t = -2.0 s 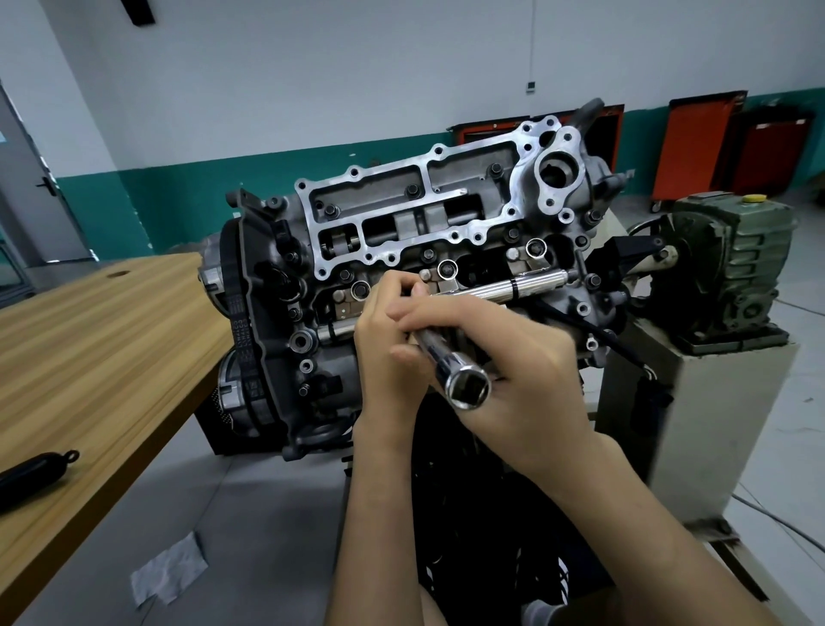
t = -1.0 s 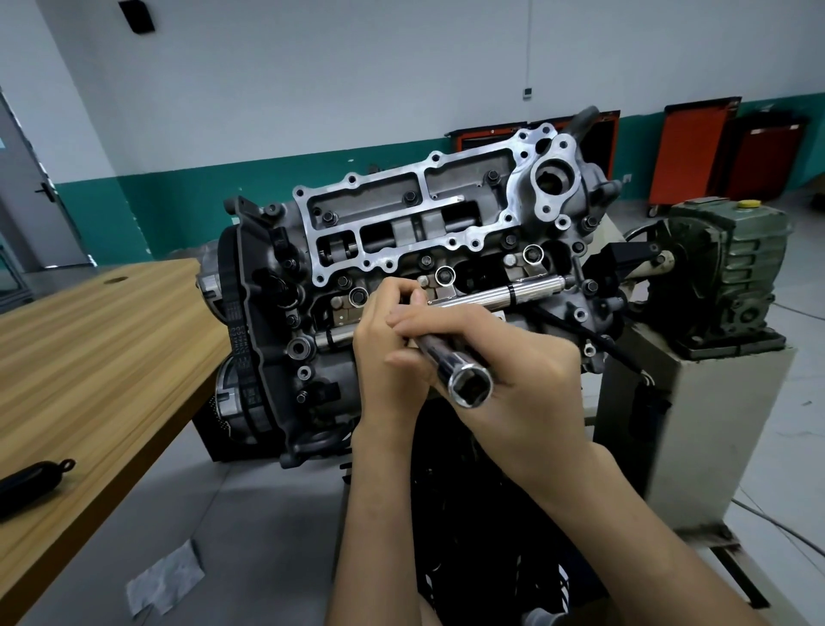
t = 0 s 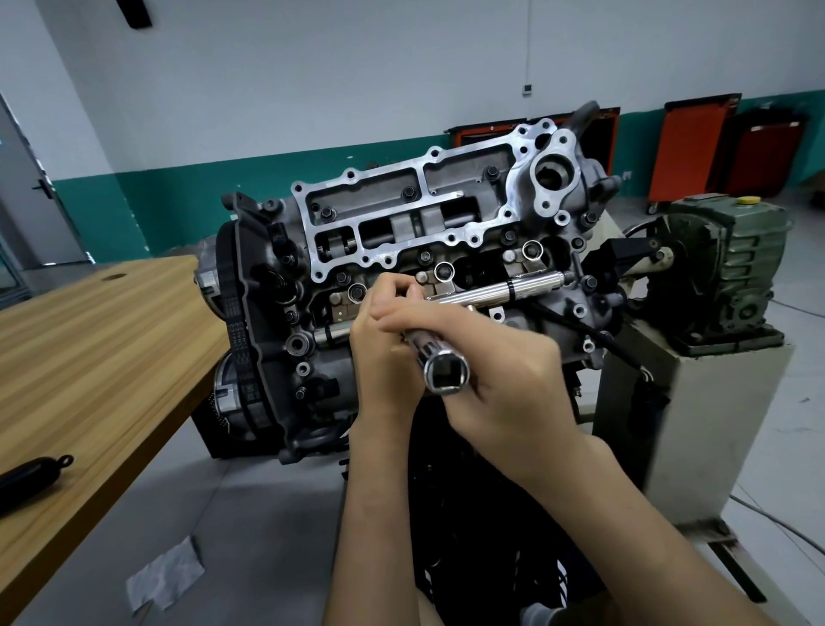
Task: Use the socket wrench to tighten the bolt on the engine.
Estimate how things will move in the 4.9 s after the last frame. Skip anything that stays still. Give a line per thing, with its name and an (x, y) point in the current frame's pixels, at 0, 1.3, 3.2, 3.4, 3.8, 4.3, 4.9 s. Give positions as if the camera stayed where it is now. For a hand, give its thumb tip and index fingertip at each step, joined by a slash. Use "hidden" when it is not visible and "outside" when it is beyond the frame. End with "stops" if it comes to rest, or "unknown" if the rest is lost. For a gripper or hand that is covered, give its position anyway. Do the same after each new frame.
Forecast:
chrome socket wrench extension bar: (432, 354) (445, 362) hidden (437, 373) (433, 368) (443, 368) (433, 374)
right hand: (418, 341)/(402, 310) (419, 344)/(422, 312) unknown

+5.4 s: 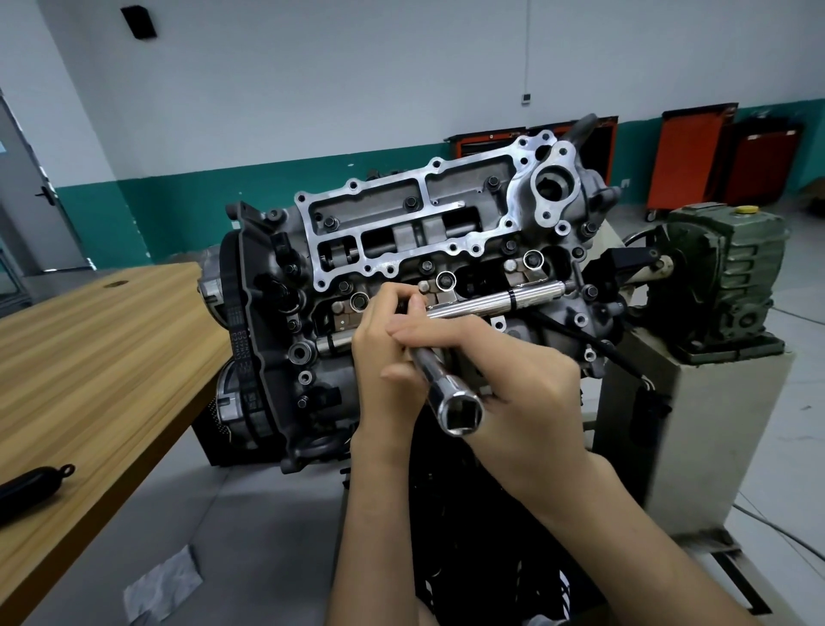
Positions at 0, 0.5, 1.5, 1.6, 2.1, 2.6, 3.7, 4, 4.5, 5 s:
chrome socket wrench extension bar: (438, 379) (434, 379) (435, 379) (442, 385) (431, 383) (438, 382) (450, 381) (446, 380) (449, 394) (449, 388)
left hand: (417, 296)/(425, 302) (413, 293)/(419, 306) (411, 298)/(421, 307) (417, 297)/(422, 306) (372, 332)/(403, 299) (409, 296)/(424, 295) (401, 304)/(419, 302) (415, 296)/(422, 305) (380, 318)/(396, 307) unknown
right hand: (420, 361)/(413, 330) (414, 361)/(406, 327) (417, 364)/(409, 333) (406, 365)/(412, 332) (413, 365)/(395, 335) (422, 359)/(401, 329) (417, 365)/(399, 329) (418, 360)/(415, 324) (420, 371)/(393, 341) unknown

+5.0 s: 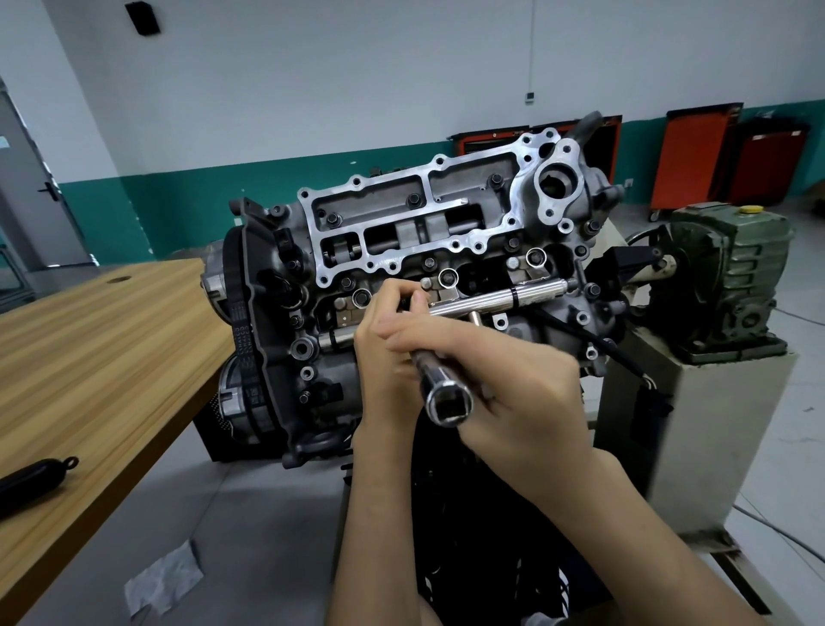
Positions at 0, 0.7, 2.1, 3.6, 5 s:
chrome socket wrench extension bar: (451, 385) (450, 376) (444, 368) stops

